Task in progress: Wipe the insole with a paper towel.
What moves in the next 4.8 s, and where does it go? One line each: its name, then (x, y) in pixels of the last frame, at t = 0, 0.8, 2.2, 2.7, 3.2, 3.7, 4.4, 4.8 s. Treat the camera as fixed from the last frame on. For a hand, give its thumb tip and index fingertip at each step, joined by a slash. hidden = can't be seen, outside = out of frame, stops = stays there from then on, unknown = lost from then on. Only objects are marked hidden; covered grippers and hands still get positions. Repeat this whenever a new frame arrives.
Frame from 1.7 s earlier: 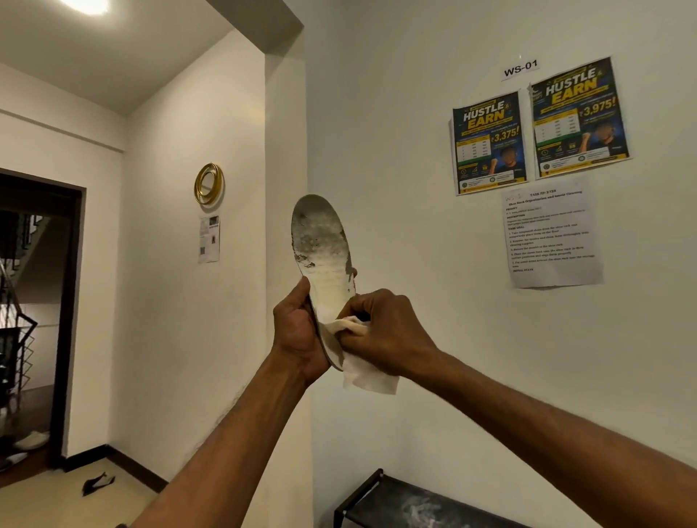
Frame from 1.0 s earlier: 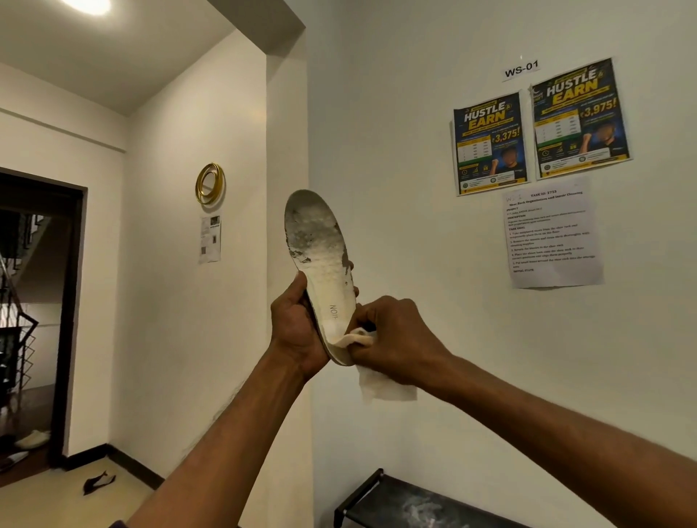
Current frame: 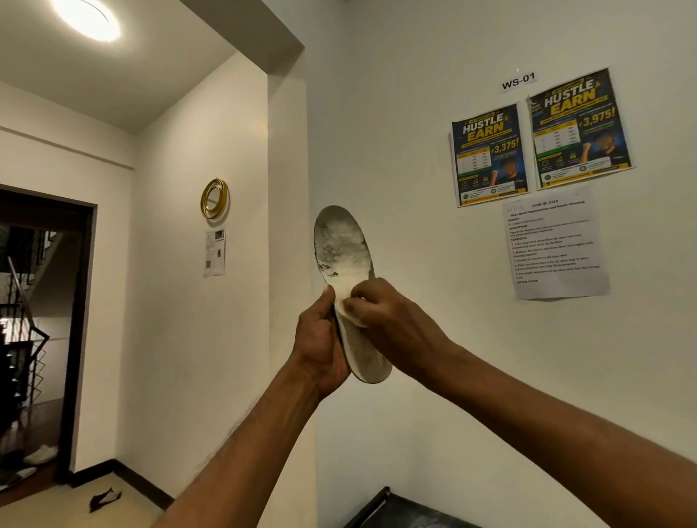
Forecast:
white insole with worn gray toe: (351, 292) (380, 317) (390, 317) (387, 317) (380, 309) (373, 301) (374, 298) (365, 294)
white paper towel: (348, 309) (377, 268) (384, 248) (377, 257) (364, 267) (367, 271) (370, 275) (368, 285)
left hand: (332, 290)/(365, 286) (367, 292)/(407, 298) (377, 296)/(415, 308) (375, 294)/(411, 307) (367, 289)/(401, 300) (360, 282)/(394, 290) (360, 283)/(392, 287) (348, 282)/(379, 282)
right hand: (362, 322)/(357, 315) (388, 298)/(379, 276) (390, 257)/(383, 243) (377, 265)/(371, 256) (366, 276)/(358, 268) (362, 274)/(357, 271) (361, 277)/(359, 270) (353, 285)/(353, 277)

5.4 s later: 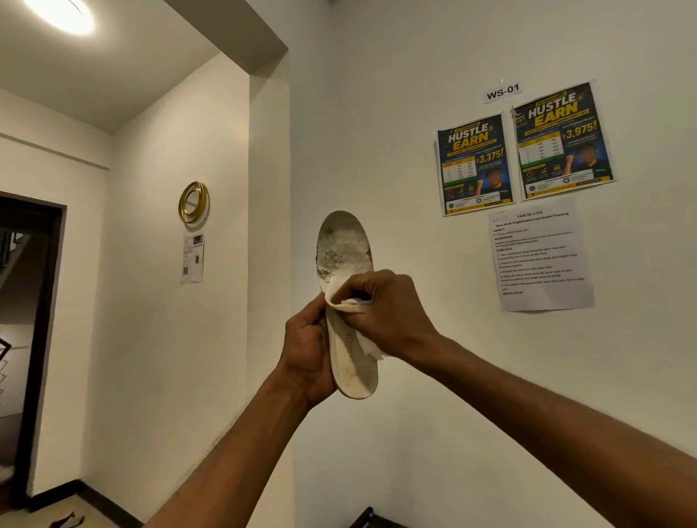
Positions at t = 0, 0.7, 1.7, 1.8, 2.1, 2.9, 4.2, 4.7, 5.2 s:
white insole with worn gray toe: (347, 304) (328, 300) (325, 300) (323, 302) (323, 305) (329, 303) (332, 304) (338, 305) (344, 305)
white paper towel: (354, 319) (359, 373) (352, 393) (357, 391) (349, 395) (350, 380) (378, 366) (373, 356) (369, 332)
left hand: (331, 294)/(365, 297) (310, 291)/(345, 290) (308, 289)/(342, 290) (308, 290)/(342, 291) (305, 293)/(341, 293) (311, 294)/(345, 292) (314, 298)/(347, 292) (320, 299)/(356, 294) (329, 299)/(362, 295)
right hand: (333, 309)/(331, 298) (326, 350)/(324, 337) (317, 367)/(319, 355) (321, 371)/(323, 358) (316, 377)/(318, 362) (326, 381)/(322, 364) (350, 350)/(347, 337) (348, 339)/(341, 327) (347, 317)/(342, 308)

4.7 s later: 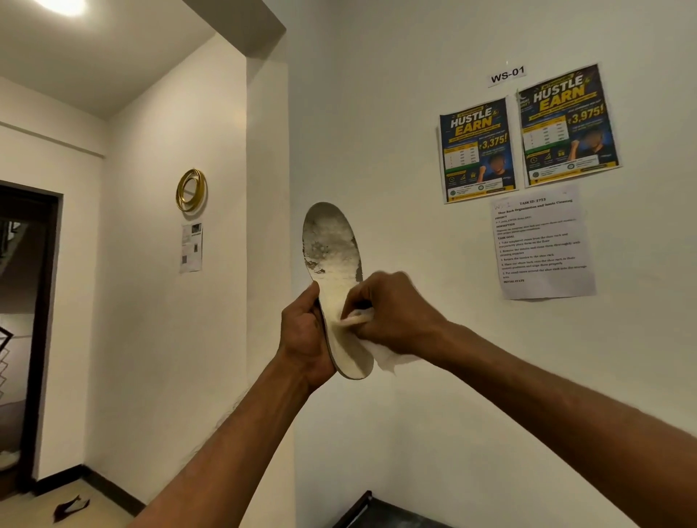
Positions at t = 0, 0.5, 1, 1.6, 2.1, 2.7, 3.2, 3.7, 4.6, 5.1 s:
white insole with worn gray toe: (338, 291) (343, 291) (352, 294) (361, 299) (366, 302) (372, 306) (375, 311) (368, 313) (345, 298) (290, 307)
white paper towel: (374, 341) (369, 318) (366, 297) (371, 275) (380, 243) (375, 241) (377, 231) (368, 259) (354, 305) (308, 314)
left hand: (319, 284)/(356, 280) (328, 284)/(362, 281) (338, 283)/(371, 281) (347, 281)/(379, 284) (350, 284)/(390, 289) (357, 286)/(392, 293) (361, 292)/(395, 301) (353, 293)/(390, 302) (330, 285)/(364, 282) (269, 297)/(302, 292)
right hand: (347, 325)/(341, 312) (346, 302)/(341, 293) (348, 288)/(345, 275) (356, 267)/(354, 255) (365, 240)/(365, 231) (363, 234)/(361, 225) (369, 225)/(365, 213) (351, 248)/(349, 238) (326, 290)/(328, 279) (279, 292)/(284, 282)

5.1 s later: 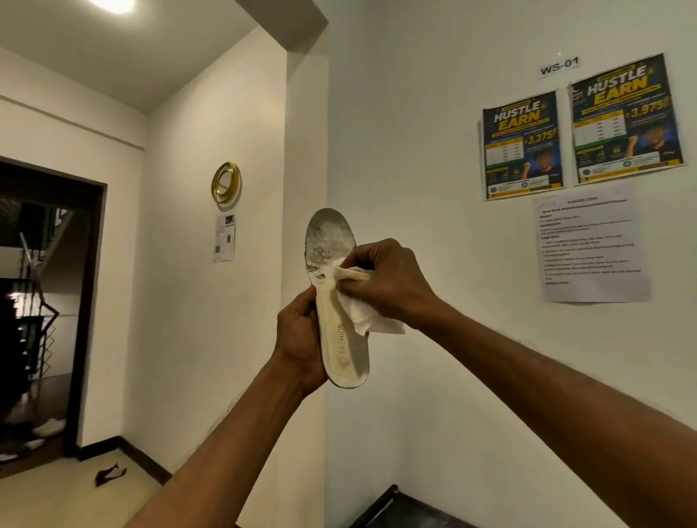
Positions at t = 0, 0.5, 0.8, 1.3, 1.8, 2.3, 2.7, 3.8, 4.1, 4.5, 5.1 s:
white insole with worn gray toe: (337, 298) (222, 496) outside outside outside outside hidden hidden hidden hidden hidden
white insole with dark gray patched toe: hidden hidden outside outside outside outside (233, 511) (383, 346) (398, 338) (392, 338) (373, 321)
white paper towel: (363, 305) (237, 487) outside outside outside outside outside (395, 275) (404, 251) (385, 252) (363, 255)
left hand: (324, 286)/(355, 283) (212, 486)/(238, 475) outside outside outside outside outside/(243, 507) (394, 396)/(387, 318) (408, 389)/(402, 312) (397, 385)/(395, 309) (351, 310)/(398, 317)
right hand: (336, 282)/(340, 272) (217, 475)/(215, 467) outside outside outside outside outside (390, 279)/(385, 270) (400, 255)/(395, 245) (386, 262)/(378, 249) (365, 273)/(356, 264)

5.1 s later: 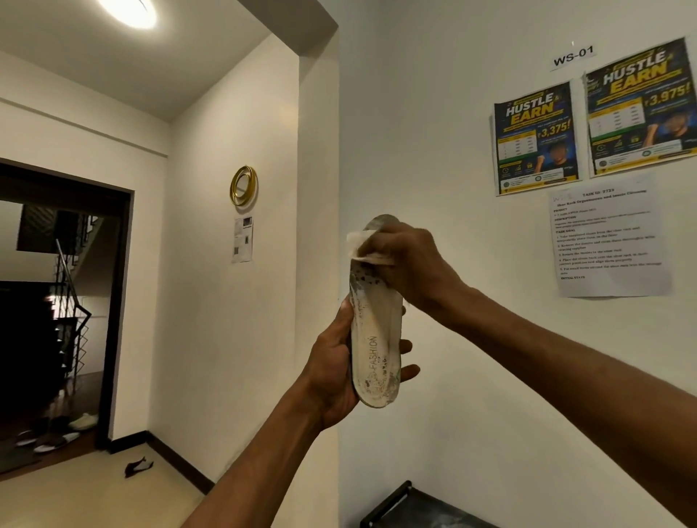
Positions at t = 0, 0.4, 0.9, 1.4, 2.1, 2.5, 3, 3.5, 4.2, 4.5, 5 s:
white insole with dark gray patched toe: (376, 311) (362, 293) (353, 287) (351, 279) (343, 275) (344, 276) (346, 272) (346, 276) (359, 280) (363, 283) (369, 290)
white paper towel: (366, 249) (347, 278) (349, 303) (351, 308) (369, 332) (376, 367) (372, 361) (380, 329) (368, 316) (372, 308) (378, 274)
left hand: (354, 301)/(400, 308) (339, 289)/(375, 286) (334, 291)/(364, 282) (335, 288)/(369, 288) (319, 282)/(355, 279) (316, 279)/(352, 273) (316, 276)/(354, 270) (321, 283)/(358, 277) (336, 287)/(372, 283) (342, 287)/(374, 282) (350, 287)/(384, 287)
right hand: (368, 267)/(359, 257) (348, 292)/(342, 283) (333, 306)/(332, 295) (336, 305)/(335, 294) (346, 313)/(349, 304) (338, 347)/(340, 327) (338, 344)/(340, 322) (361, 310)/(363, 300) (344, 298)/(347, 289) (351, 288)/(352, 281) (368, 261)/(365, 252)

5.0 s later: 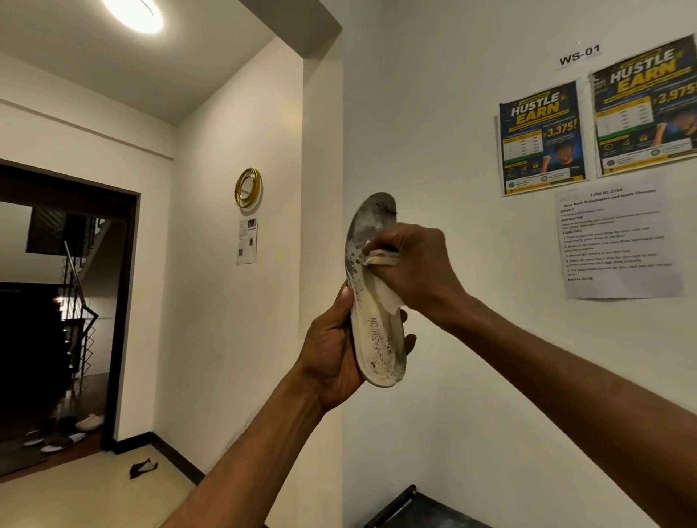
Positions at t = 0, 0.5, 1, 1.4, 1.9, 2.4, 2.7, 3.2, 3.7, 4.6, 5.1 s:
white insole with dark gray patched toe: (374, 291) (385, 302) (389, 309) (385, 310) (374, 308) (367, 300) (358, 293) (348, 290) (346, 289) (347, 284) (361, 284)
white paper towel: (382, 275) (409, 232) (399, 234) (388, 259) (378, 281) (371, 308) (370, 328) (381, 367) (388, 380) (382, 345) (374, 325)
left hand: (354, 288)/(388, 288) (363, 296)/(402, 299) (368, 302)/(399, 303) (366, 301)/(395, 298) (352, 297)/(389, 304) (347, 295)/(382, 292) (337, 294)/(373, 294) (323, 291)/(362, 292) (319, 289)/(356, 285) (322, 288)/(362, 283) (337, 287)/(370, 281)
right hand: (372, 262)/(369, 253) (397, 209)/(400, 207) (385, 213)/(386, 210) (374, 241)/(371, 234) (361, 266)/(363, 256) (349, 290)/(350, 279) (342, 306)/(346, 296) (345, 342)/(346, 326) (349, 359)/(346, 336) (366, 326)/(359, 309) (357, 311)/(352, 300)

